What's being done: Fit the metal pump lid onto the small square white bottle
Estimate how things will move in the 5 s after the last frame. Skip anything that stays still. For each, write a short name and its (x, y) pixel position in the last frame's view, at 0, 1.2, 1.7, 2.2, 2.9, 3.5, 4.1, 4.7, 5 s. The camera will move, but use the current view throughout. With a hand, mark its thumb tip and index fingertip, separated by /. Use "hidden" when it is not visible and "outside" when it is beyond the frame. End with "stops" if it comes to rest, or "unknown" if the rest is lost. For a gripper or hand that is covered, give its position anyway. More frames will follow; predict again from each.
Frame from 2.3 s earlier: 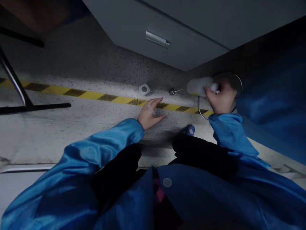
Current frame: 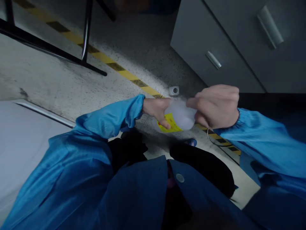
translucent bottle with yellow label: (178, 116) (173, 99) (171, 92) (190, 94) (190, 77) (187, 71) (201, 93) (200, 86) (203, 91)
translucent bottle cap: hidden (187, 92) (180, 83) (213, 89) (238, 75) hidden hidden (269, 75) (271, 88)
left hand: (173, 129)/(184, 114) (175, 115)/(177, 90) (175, 103)/(176, 78) (191, 110)/(195, 82) (172, 86)/(169, 61) (173, 69)/(175, 63) (181, 73)/(193, 89) (166, 67)/(185, 76) (166, 71)/(183, 78)
right hand: (191, 107)/(185, 103) (205, 88)/(206, 81) unknown

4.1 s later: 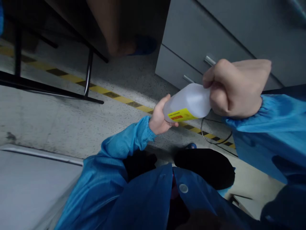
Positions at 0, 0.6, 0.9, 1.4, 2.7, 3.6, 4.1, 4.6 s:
translucent bottle with yellow label: (187, 104) (186, 100) (188, 103) (183, 107) (186, 111) (183, 109) (179, 110) (173, 113)
translucent bottle cap: hidden (220, 90) (223, 96) (217, 106) hidden (208, 103) (204, 105) (200, 113)
left hand: (170, 93)/(181, 102) (160, 92)/(173, 95) (160, 95)/(172, 97) (163, 106)/(166, 98) (169, 99)/(180, 108) (166, 97)/(177, 105) (166, 98)/(176, 106) (161, 104)/(171, 108)
right hand: (215, 89)/(205, 90) (228, 71)/(222, 98) (227, 65)/(211, 89) (209, 84)/(205, 101) (198, 107)/(202, 99) (203, 112)/(205, 101) (197, 114)/(197, 98) (186, 123)/(186, 106)

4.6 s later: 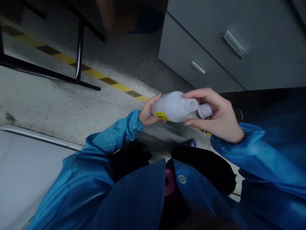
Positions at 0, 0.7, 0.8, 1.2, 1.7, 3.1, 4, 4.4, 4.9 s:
translucent bottle with yellow label: (173, 107) (169, 122) (167, 120) (153, 107) (146, 104) (142, 95) stops
translucent bottle cap: (205, 111) (187, 127) (185, 125) hidden hidden hidden hidden hidden hidden
left hand: (161, 95)/(172, 101) (164, 136)/(167, 110) (167, 137)/(166, 109) (157, 118)/(149, 99) (150, 112)/(143, 96) (145, 106)/(142, 87) (141, 102)/(143, 86) stops
right hand: (186, 122)/(189, 101) (169, 133)/(171, 123) (167, 130)/(169, 122) (179, 99)/(178, 94) (165, 102)/(166, 93) (162, 103)/(162, 93) stops

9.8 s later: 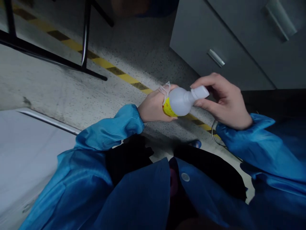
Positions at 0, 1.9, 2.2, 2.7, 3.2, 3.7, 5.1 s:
translucent bottle with yellow label: (178, 102) (187, 108) (188, 138) (184, 106) (182, 115) (190, 115) (233, 98)
translucent bottle cap: (201, 93) (208, 107) (215, 145) (201, 106) (194, 115) (204, 115) (245, 99)
left hand: (176, 117)/(181, 90) (181, 124)/(189, 100) (177, 154)/(201, 132) (178, 118)/(186, 98) (177, 123)/(183, 109) (187, 122)/(192, 108) (170, 95)/(167, 87)
right hand: (193, 104)/(192, 89) (214, 100)/(210, 100) (215, 145)/(218, 148) (195, 103)/(196, 97) (193, 110)/(192, 111) (195, 112)/(201, 113) unknown

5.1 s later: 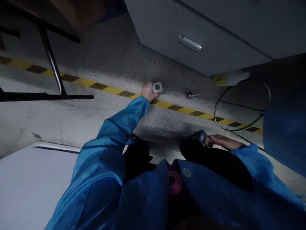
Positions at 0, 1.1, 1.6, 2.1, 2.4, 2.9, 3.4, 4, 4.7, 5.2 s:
small square white bottle: (157, 88) (131, 151) hidden hidden hidden hidden hidden hidden hidden hidden
metal pump lid with tube: (189, 95) (178, 106) hidden hidden hidden hidden hidden hidden hidden hidden
left hand: (161, 93)/(156, 86) (147, 144)/(137, 122) unknown

